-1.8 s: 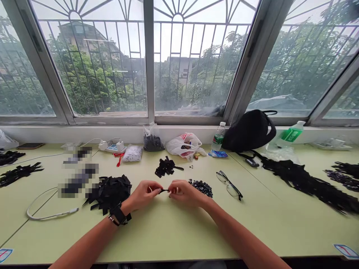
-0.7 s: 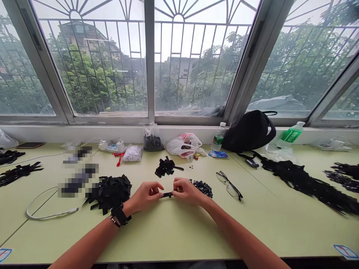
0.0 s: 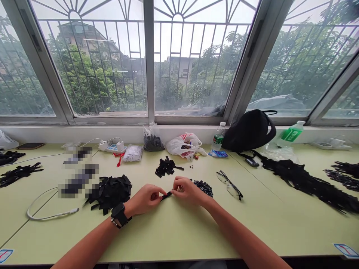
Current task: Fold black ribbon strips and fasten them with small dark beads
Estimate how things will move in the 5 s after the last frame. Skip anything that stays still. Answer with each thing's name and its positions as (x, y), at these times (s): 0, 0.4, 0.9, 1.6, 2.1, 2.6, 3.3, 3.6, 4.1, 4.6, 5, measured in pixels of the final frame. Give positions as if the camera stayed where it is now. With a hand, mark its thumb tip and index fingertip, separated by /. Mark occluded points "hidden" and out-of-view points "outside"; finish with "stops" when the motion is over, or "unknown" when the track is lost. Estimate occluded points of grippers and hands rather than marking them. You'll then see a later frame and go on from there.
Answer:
black ribbon strip: (167, 196) (164, 199) (164, 201) (163, 202) (163, 202) (164, 202) (164, 202) (164, 202) (164, 201) stops
left hand: (160, 200)/(168, 199) (155, 206)/(173, 199) (159, 207)/(173, 195) (160, 207)/(173, 195) (160, 207)/(172, 195) (160, 207)/(172, 195) (162, 208)/(172, 195) (162, 208)/(172, 195) (163, 207)/(171, 193) (164, 206)/(170, 191) (164, 203)/(170, 190)
right hand: (174, 191)/(178, 193) (191, 174)/(192, 178) (181, 182)/(180, 167) (192, 181)/(189, 181) (193, 180)/(192, 181) (193, 180)/(193, 181) (189, 182)/(189, 182) (191, 181)/(191, 181) (187, 179)/(187, 179) (175, 191)/(173, 193) (171, 195)/(167, 198)

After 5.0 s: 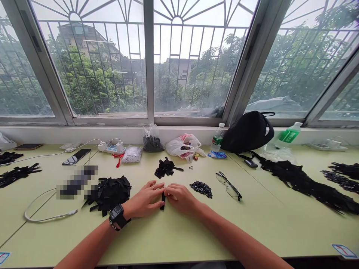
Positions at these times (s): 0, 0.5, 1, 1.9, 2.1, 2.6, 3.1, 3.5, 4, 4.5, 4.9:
right hand: (171, 196)/(167, 199) (168, 195)/(165, 199) (168, 193)/(164, 197) (166, 195)/(163, 198) (167, 193)/(160, 194) (168, 194)/(164, 199) (170, 193)/(164, 196) (170, 195)/(162, 197) (170, 193)/(166, 197) (170, 198)/(158, 197) (167, 199)/(163, 203)

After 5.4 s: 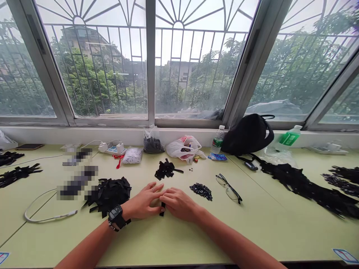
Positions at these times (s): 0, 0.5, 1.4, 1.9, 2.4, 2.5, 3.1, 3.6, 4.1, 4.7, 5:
right hand: (166, 203)/(164, 207) (165, 203)/(163, 207) (167, 202)/(164, 206) (165, 204)/(165, 209) (167, 203)/(168, 210) (167, 202)/(168, 210) (167, 205)/(170, 210) (168, 205)/(170, 210) (169, 207)/(170, 211) (165, 210)/(167, 213) (164, 211)/(166, 213)

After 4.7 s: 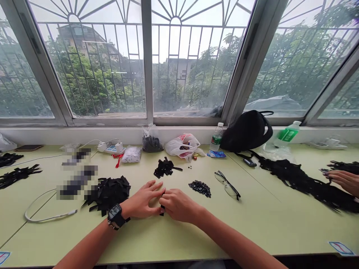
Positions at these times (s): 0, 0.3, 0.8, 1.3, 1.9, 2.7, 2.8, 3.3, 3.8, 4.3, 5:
black ribbon strip: (162, 207) (162, 208) (163, 204) (163, 202) (162, 191) (164, 195) (164, 194) stops
left hand: (162, 213)/(168, 190) (162, 213)/(168, 191) (161, 213)/(168, 191) (163, 209)/(168, 193) (161, 190)/(162, 188) (164, 196)/(164, 197) (163, 193)/(163, 196) (161, 189)/(160, 193) (165, 199)/(164, 191) (162, 194)/(165, 193) (163, 194)/(165, 195)
right hand: (165, 207)/(167, 210) (163, 208)/(165, 211) (169, 204)/(167, 208) (172, 200)/(165, 200) (169, 197)/(162, 192) (165, 195)/(162, 189) (165, 192)/(163, 188) (165, 193)/(166, 196) (165, 191)/(166, 194) (165, 198)/(165, 194) (165, 195)/(166, 196)

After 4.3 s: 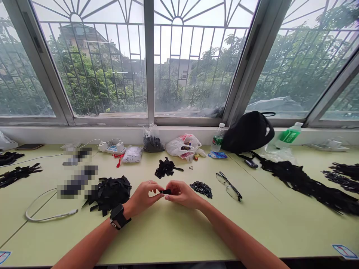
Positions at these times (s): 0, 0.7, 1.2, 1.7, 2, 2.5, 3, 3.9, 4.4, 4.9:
left hand: (163, 195)/(166, 194) (164, 195)/(166, 196) (164, 195)/(166, 195) (162, 191)/(164, 191) (159, 191)/(161, 189) (150, 186)/(148, 174) (150, 186)/(148, 179) (146, 184)/(136, 182) (147, 184)/(137, 182) (146, 184)/(136, 185)
right hand: (166, 199)/(166, 195) (166, 196)/(167, 196) (171, 196)/(168, 195) (172, 185)/(168, 176) (171, 193)/(165, 185) (172, 194)/(166, 188) (172, 195)/(166, 189) (172, 196)/(166, 193) stops

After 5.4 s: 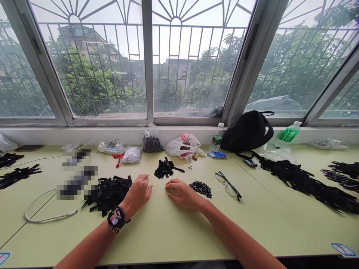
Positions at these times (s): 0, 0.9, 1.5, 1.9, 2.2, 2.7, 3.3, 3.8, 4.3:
black ribbon strip: hidden (155, 181) (158, 193) (158, 193) (158, 192) (157, 193) stops
left hand: (151, 185)/(153, 181) (153, 189)/(159, 183) (155, 192)/(160, 195) (156, 189)/(158, 194) (156, 187)/(158, 195) (157, 187)/(160, 193) (158, 188)/(161, 194) stops
right hand: (170, 195)/(165, 192) (170, 196)/(165, 193) (170, 195)/(165, 193) (170, 195)/(165, 193) (170, 195)/(165, 193) (170, 196)/(164, 192) (170, 195)/(164, 193) (170, 195)/(165, 193) (170, 202)/(160, 196)

